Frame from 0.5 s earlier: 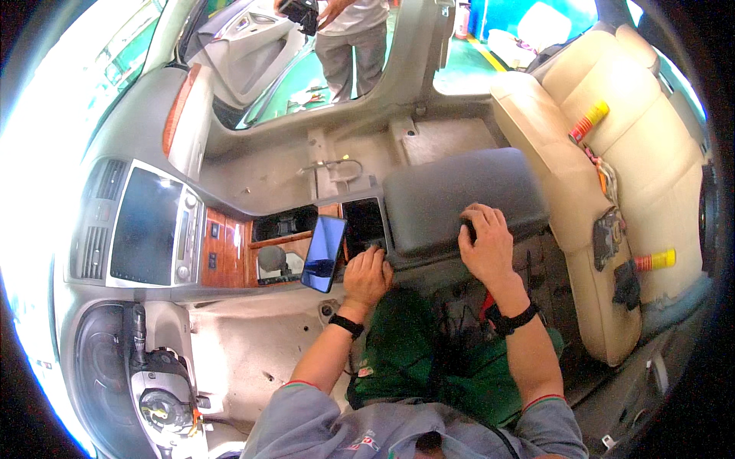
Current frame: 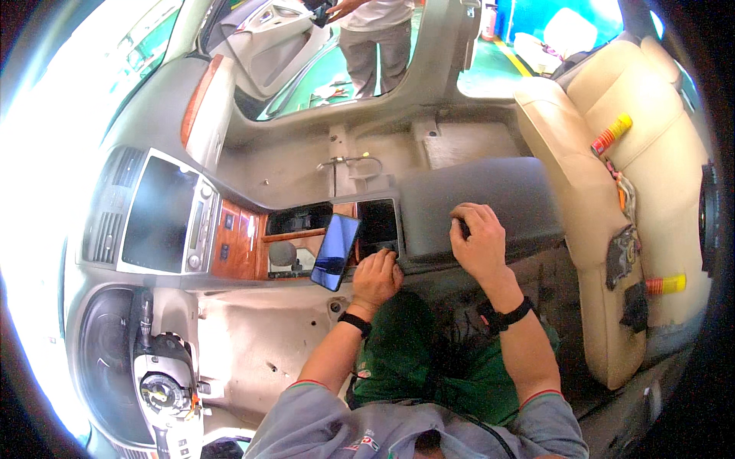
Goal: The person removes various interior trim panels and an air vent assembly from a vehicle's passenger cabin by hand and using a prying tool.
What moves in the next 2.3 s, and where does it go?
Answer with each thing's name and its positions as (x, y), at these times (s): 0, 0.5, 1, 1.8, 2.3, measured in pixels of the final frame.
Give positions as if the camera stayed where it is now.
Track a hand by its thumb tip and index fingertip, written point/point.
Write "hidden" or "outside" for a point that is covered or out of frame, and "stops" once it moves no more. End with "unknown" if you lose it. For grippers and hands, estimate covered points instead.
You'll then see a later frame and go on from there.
left hand: (395, 265)/(392, 252) (394, 267)/(391, 254) (408, 265)/(402, 248) (314, 366)/(303, 360) (306, 426)/(311, 426)
right hand: (459, 221)/(459, 213) (446, 219)/(446, 212) (444, 209)/(445, 195) (437, 213)/(444, 192) (434, 219)/(439, 200)

